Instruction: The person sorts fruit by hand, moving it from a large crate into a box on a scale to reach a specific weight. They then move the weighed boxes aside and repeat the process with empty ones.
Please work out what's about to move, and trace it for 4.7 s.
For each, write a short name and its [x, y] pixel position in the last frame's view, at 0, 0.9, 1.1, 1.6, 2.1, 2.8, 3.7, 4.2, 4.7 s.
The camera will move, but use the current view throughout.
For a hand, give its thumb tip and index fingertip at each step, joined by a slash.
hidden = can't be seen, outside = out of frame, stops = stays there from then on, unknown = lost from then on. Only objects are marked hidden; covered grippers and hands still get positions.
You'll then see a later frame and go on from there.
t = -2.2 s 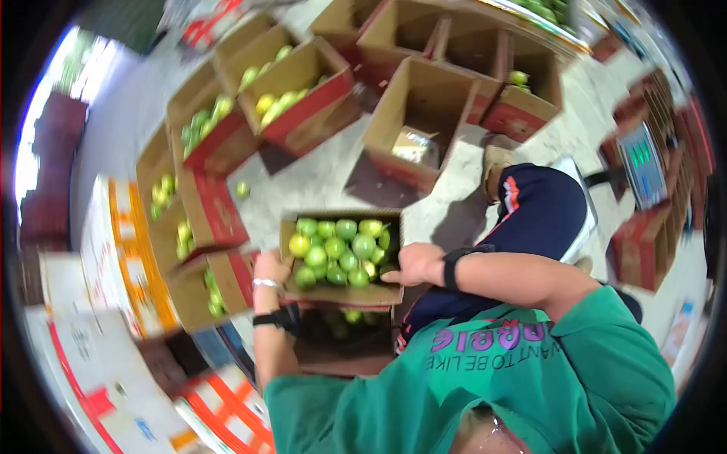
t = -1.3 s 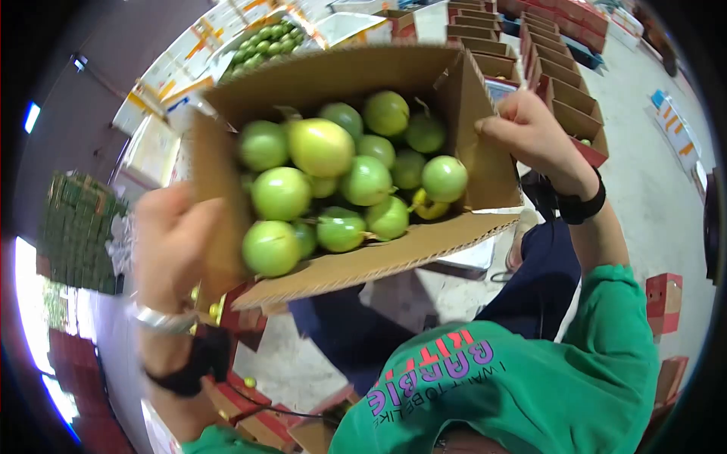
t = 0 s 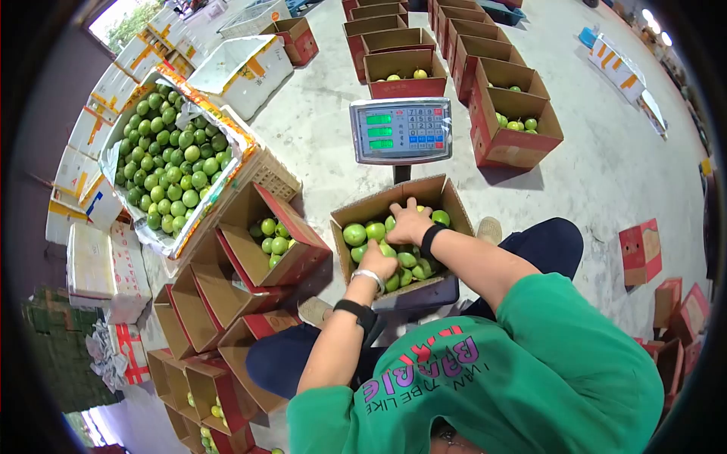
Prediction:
handful of green passion fruit: hidden [390, 268] [398, 265] [237, 254] hidden hidden hidden hidden hidden
handful of pale green passion fruit: hidden [398, 225] [404, 219] [236, 223] hidden hidden hidden hidden hidden
left hand: [396, 263]/[375, 242] [395, 244]/[397, 238] [405, 248]/[395, 226] [224, 235]/[232, 225] [378, 250]/[376, 224] [382, 250]/[388, 240] [297, 241]/[278, 201] [205, 254]/[198, 247] [200, 350]/[193, 339]
right hand: [393, 238]/[393, 212] [388, 233]/[409, 212] [392, 220]/[394, 209] [224, 221]/[235, 214] [404, 250]/[398, 224] [432, 277]/[412, 259] [420, 284]/[415, 262] [317, 221]/[324, 224] [319, 192]/[318, 186]

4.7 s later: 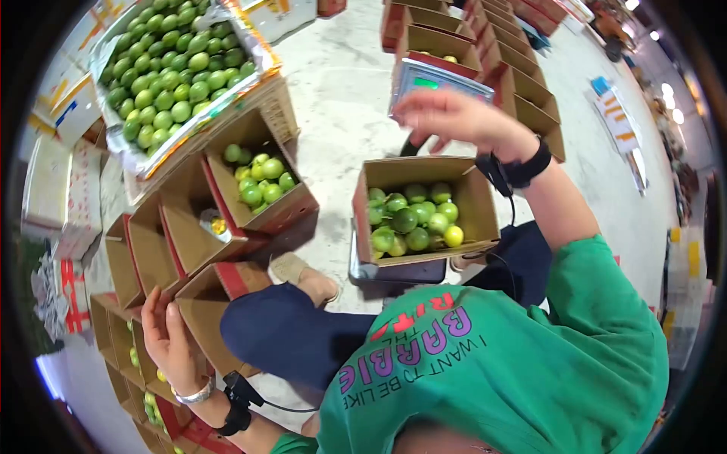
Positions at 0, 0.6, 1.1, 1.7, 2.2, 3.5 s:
three green passion fruits: hidden hidden [414, 235] [434, 210] [467, 215] hidden
left hand: [173, 304]/[163, 287] [389, 241]/[388, 213] [400, 257]/[392, 227] [394, 258]/[392, 228] [415, 231]/[412, 220] [435, 221]/[429, 204]
right hand: [408, 123]/[396, 119] [412, 243]/[408, 213] [411, 255]/[408, 226] [435, 227]/[431, 205] [518, 197]/[449, 181] [421, 234]/[406, 214]

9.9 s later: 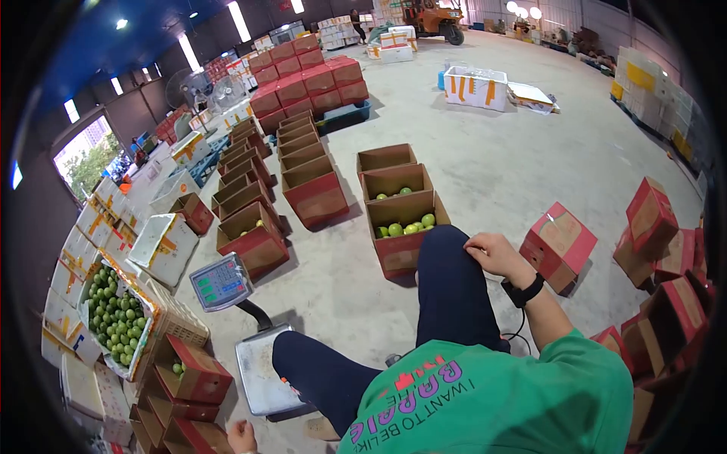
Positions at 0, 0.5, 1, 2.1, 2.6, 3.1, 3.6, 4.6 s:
cardboard box of green and yellow passion fruit: [191, 372] [191, 372] [191, 372] [181, 367] [190, 366] [183, 363] [175, 362] [190, 367]
left hand: [247, 424]/[243, 422] [196, 385]/[191, 380] [253, 384]/[246, 379] [168, 386]/[166, 385] [177, 396]/[177, 393] [163, 398]/[163, 397] [161, 380]/[154, 366] [177, 374]/[177, 368]
right hand: [471, 250]/[468, 247] [538, 244]/[538, 241] [468, 233]/[467, 232] [174, 333]/[180, 333] [181, 353]/[186, 353] [189, 354]/[192, 355] [199, 299]/[206, 296] [223, 367]/[227, 348]

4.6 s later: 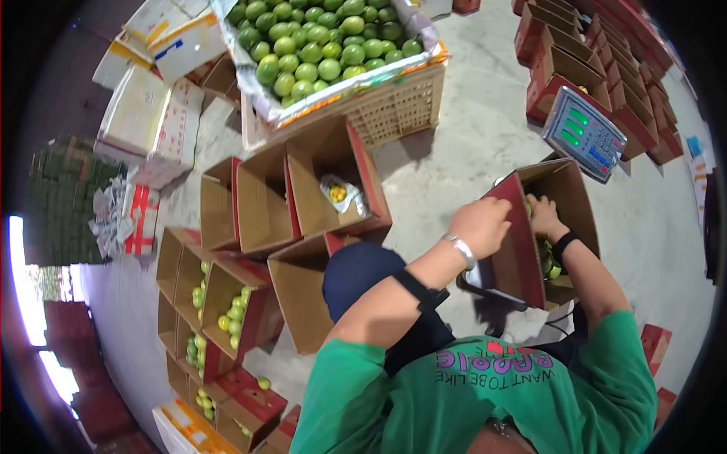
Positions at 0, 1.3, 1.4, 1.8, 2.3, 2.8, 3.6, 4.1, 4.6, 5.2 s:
cardboard box of green and yellow passion fruit: [541, 236] [550, 235] [550, 235] [550, 235] [550, 235] [550, 235] [550, 235] [567, 240] [640, 293] hidden
dark green passion fruit: hidden [615, 293] [616, 306] [637, 330] [378, 250] hidden hidden hidden hidden hidden
yellow-green passion fruit: hidden hidden hidden [589, 277] [396, 290] [336, 189] [429, 271] hidden hidden hidden
left hand: [502, 223]/[502, 211] [535, 291]/[546, 264] [536, 297]/[552, 278] [581, 295]/[585, 269] [346, 248]/[404, 225] [329, 169]/[311, 173] [399, 267]/[417, 220] [448, 233]/[440, 197] [460, 219]/[452, 194] [451, 227]/[435, 202]
right hand: [513, 226]/[523, 200] [618, 278]/[614, 263] [621, 291]/[618, 276] [645, 316]/[645, 307] [588, 313]/[605, 286] [590, 269]/[591, 259] [542, 286]/[568, 229] [567, 270]/[575, 260] [672, 269]/[675, 264] [627, 173]/[628, 163]

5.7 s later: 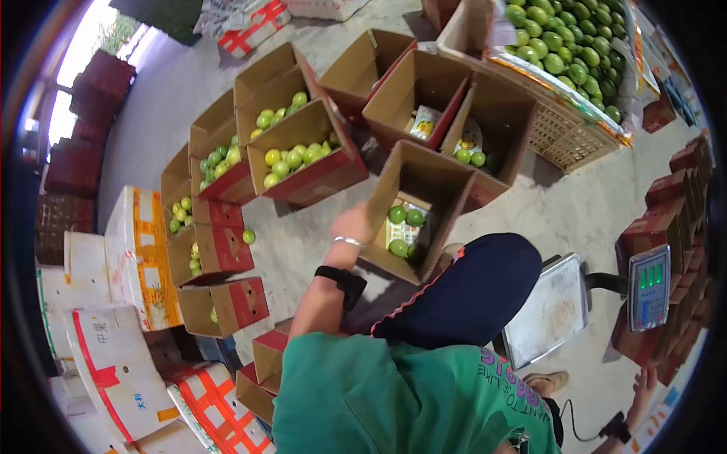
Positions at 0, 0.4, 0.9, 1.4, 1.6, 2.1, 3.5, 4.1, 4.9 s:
cardboard box of yellowish passion fruit: [307, 157] [293, 157] [308, 252] [267, 291] [395, 398] [613, 335] [596, 341] [596, 341] [591, 389]
round green passion fruit: hidden hidden hidden hidden hidden hidden [617, 349] [571, 328] hidden
left hand: [375, 228]/[364, 213] [313, 193]/[299, 178] [331, 282]/[324, 280] [221, 312]/[219, 290] outside [597, 331]/[601, 330] [601, 356]/[606, 314] [586, 315]/[584, 310] [602, 334]/[615, 323]
right hand: [643, 372]/[642, 369] [629, 318]/[628, 309] [602, 320]/[603, 313] [573, 340]/[575, 333] [573, 353]/[574, 345] [594, 425]/[595, 421] [597, 364]/[626, 343] [573, 382]/[596, 377] [594, 399]/[597, 398]

